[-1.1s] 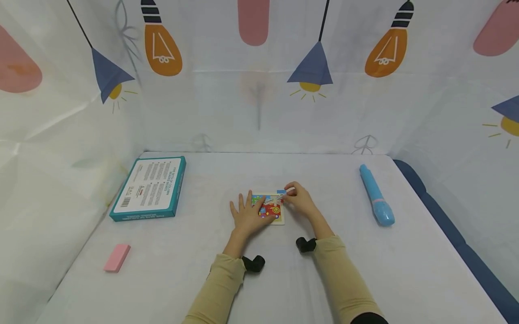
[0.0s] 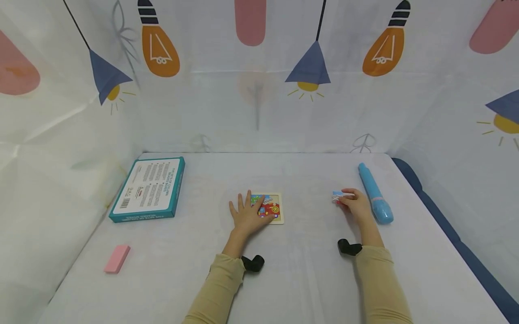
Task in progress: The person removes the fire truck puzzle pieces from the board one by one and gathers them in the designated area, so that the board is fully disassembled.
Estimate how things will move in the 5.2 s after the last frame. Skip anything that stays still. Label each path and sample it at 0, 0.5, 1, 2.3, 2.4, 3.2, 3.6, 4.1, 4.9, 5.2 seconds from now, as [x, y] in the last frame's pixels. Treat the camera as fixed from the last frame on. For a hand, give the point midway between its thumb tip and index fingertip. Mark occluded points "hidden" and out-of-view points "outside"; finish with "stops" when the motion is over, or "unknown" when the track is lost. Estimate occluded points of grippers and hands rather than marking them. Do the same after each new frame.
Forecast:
blue sky puzzle piece with red tab: [337, 195] [348, 198] stops
right hand: [345, 195] [356, 198] [355, 199] [307, 187] [304, 188] [266, 198] stops

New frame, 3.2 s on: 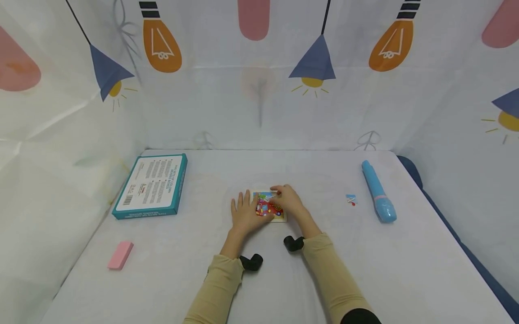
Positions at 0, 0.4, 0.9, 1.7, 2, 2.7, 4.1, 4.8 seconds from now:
blue puzzle piece with green tab: [268, 195] [268, 195] [269, 195] [270, 196] [270, 194] [284, 186] [334, 195] [333, 195]
right hand: [269, 196] [268, 198] [270, 196] [270, 195] [270, 195] [286, 185] [345, 196] [339, 192]

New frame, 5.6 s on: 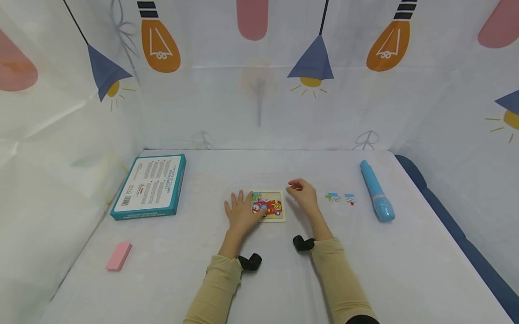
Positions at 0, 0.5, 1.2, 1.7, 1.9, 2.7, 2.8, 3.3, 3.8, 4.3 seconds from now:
right hand: [289, 187] [263, 196] [257, 198] [260, 200] [260, 202] [260, 195] [259, 194] [258, 196] stops

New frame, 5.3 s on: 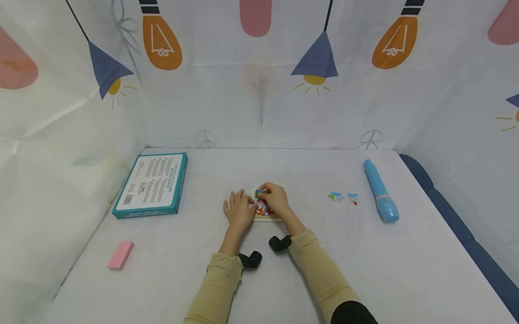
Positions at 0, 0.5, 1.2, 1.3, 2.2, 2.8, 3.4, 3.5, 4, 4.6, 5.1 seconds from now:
green tree puzzle piece: [260, 193] [273, 166] [312, 187] [316, 189] [321, 195] stops
red and yellow puzzle piece: hidden [279, 206] [279, 206] [279, 206] [279, 206] [279, 206] [279, 206] [279, 205] [279, 202] [289, 190] [324, 193]
left hand: [255, 207] [255, 208] [255, 208] [255, 208] [255, 208] [268, 208] [273, 217] stops
right hand: [258, 194] [273, 165] [316, 184] [320, 187] [323, 189] [286, 202] [280, 208] [280, 208] [280, 203] [291, 191] [329, 193]

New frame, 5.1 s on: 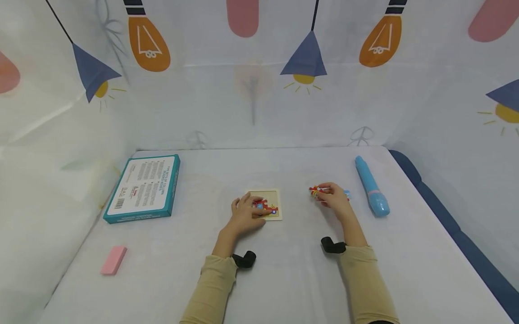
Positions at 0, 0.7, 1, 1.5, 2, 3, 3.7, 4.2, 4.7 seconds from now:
red and yellow puzzle piece: [315, 190] [347, 207] stops
left hand: [268, 218] [268, 219] [268, 219] [268, 219] [268, 218] [257, 206] stops
right hand: [321, 190] [354, 207] [356, 207] [322, 196] [290, 194] [262, 204] [261, 206] [263, 205] [262, 201]

